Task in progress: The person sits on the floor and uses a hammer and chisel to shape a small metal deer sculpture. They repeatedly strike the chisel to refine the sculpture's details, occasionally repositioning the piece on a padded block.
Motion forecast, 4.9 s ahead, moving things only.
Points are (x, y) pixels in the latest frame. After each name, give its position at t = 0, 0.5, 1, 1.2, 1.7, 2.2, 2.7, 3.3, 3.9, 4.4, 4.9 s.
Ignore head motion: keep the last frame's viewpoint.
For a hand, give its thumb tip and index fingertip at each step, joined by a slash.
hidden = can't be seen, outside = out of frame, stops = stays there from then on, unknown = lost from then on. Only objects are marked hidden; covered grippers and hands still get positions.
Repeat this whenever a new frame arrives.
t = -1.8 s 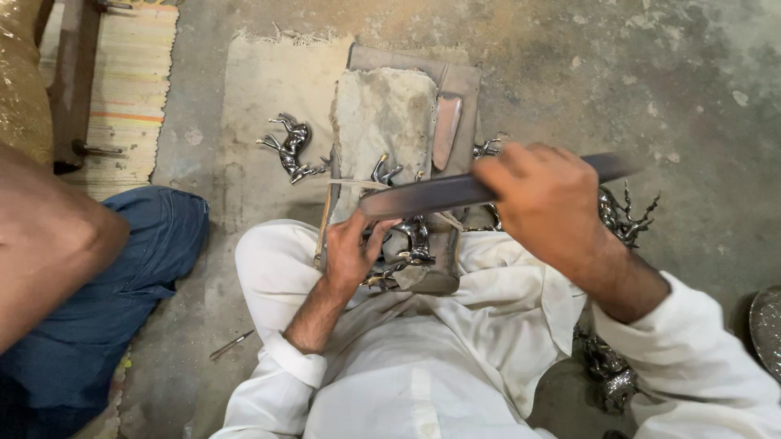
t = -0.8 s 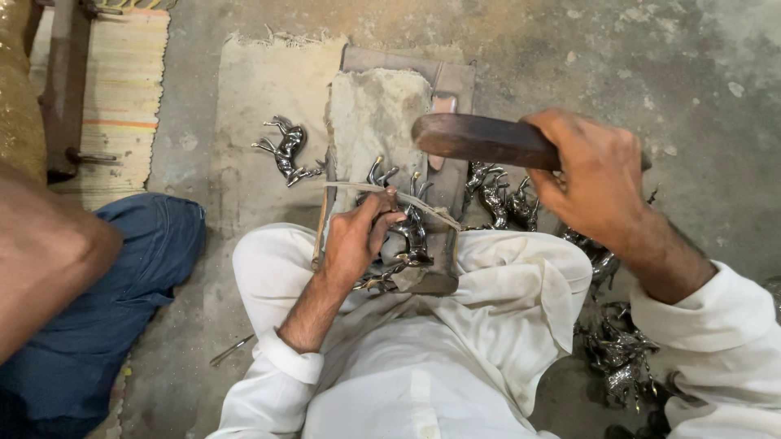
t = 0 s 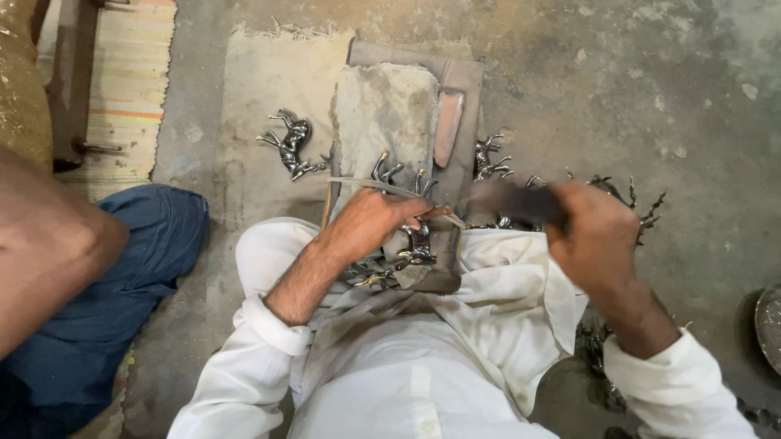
dark wooden mallet stick: (547, 207) (537, 232) (522, 174) (510, 169) (554, 182) (549, 214) (506, 178) (489, 178) (499, 185) (524, 175) (499, 176)
small wooden-handled chisel: (427, 215) (387, 195) (373, 206) (385, 201) (421, 197) (425, 199) (379, 203) hidden hidden hidden (326, 210)
left hand: (397, 221)/(429, 206) (394, 211)/(391, 188) (393, 215)/(383, 206) (401, 215)/(388, 207) (409, 214)/(415, 195) (411, 212)/(421, 192) (395, 219)/(390, 203) (392, 227)/(389, 213) (393, 221)/(381, 209) (389, 230)/(382, 217) (351, 214)/(343, 207)
right hand: (547, 212)/(554, 186) (534, 243)/(529, 209) (515, 185)/(496, 158) (514, 175)/(505, 142) (547, 198)/(532, 163) (548, 226)/(537, 192) (510, 181)/(504, 156) (489, 175)/(463, 158) (499, 198)/(484, 163) (472, 184)/(454, 171) (490, 209)/(497, 179)

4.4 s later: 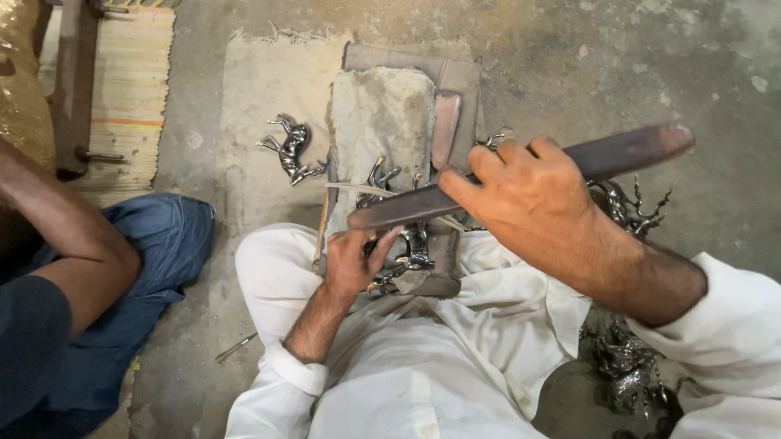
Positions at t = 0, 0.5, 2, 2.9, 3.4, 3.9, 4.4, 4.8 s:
dark wooden mallet stick: (522, 179) (499, 178) (454, 234) (454, 235) (454, 245) (452, 254) (454, 257) (472, 256)
small wooden-handled chisel: hidden (326, 215) hidden (338, 219) (343, 230) (357, 205) (323, 234) (318, 200)
shiny metal deer sculpture: (412, 232) (412, 232) (412, 232) (400, 220) (400, 216) (399, 217) stops
thin grey cord strap: (384, 193) (384, 193) (384, 193) (384, 193) (384, 193) (393, 198) (383, 234) (395, 239)
left hand: (389, 234)/(382, 220) (351, 219)/(343, 212) (399, 245)/(393, 213) (353, 200)/(349, 197) (354, 214)/(351, 206) (377, 228)/(355, 199) (338, 241)/(315, 214) (325, 207)/(325, 197)
right hand: (469, 188)/(451, 176) (490, 212)/(496, 182) (439, 224)/(440, 217) (437, 224)/(438, 217) (424, 251)/(438, 229) (423, 265)/(436, 243) (431, 265)/(437, 251) (464, 268)/(452, 248)

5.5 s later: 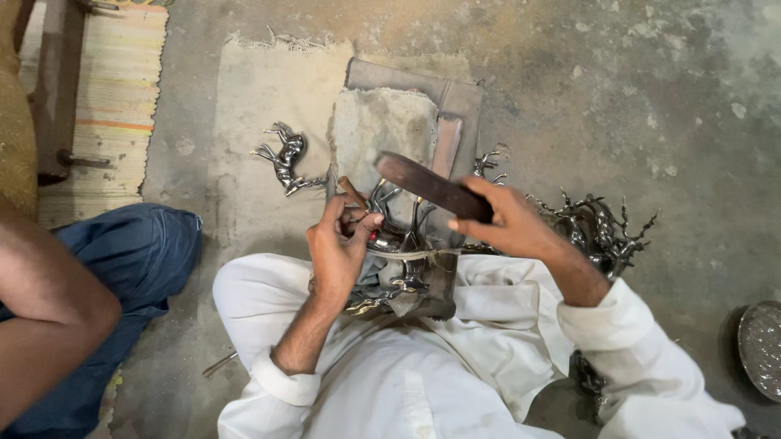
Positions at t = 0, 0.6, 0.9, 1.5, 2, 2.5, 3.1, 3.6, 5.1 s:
dark wooden mallet stick: (470, 205) (492, 151) (512, 170) (473, 175) (477, 143) (510, 161) (532, 176) (556, 222) (536, 239)
small wooden-handled chisel: (358, 200) (397, 198) (400, 198) (364, 201) (374, 200) (388, 198) (406, 204) (415, 226) (420, 218)
left hand: (376, 215)/(363, 204) (399, 222)/(396, 199) (400, 220)/(395, 200) (381, 218)/(370, 207) (387, 217)/(374, 200) (396, 219)/(387, 201) (397, 225)/(407, 201) (398, 238)/(413, 222) (402, 230)/(417, 214)
right hand: (451, 224)/(450, 196) (496, 174)/(479, 143) (510, 188)/(506, 155) (467, 196)/(463, 167) (465, 158)/(430, 125) (503, 175)/(478, 145) (522, 203)/(516, 169) (526, 227)/(546, 201) (528, 251)/(532, 217)

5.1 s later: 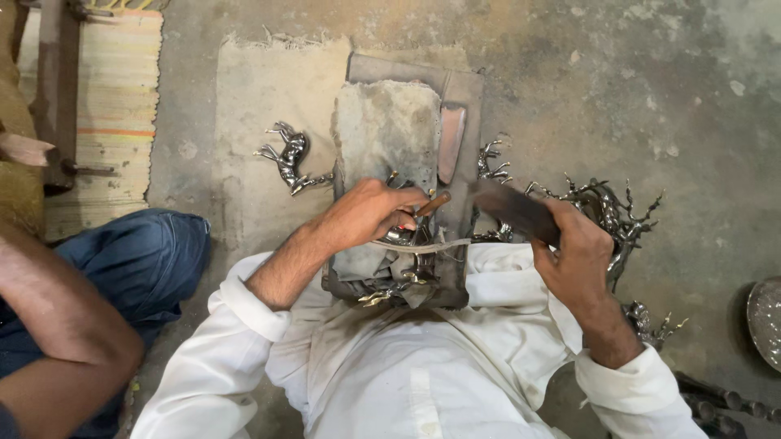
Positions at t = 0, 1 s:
dark wooden mallet stick: (543, 224) (526, 142)
small wooden-handled chisel: (426, 210) (395, 194)
left hand: (409, 222)/(422, 206) (396, 212)/(390, 190)
right hand: (535, 237)/(538, 203) (506, 171)/(525, 142)

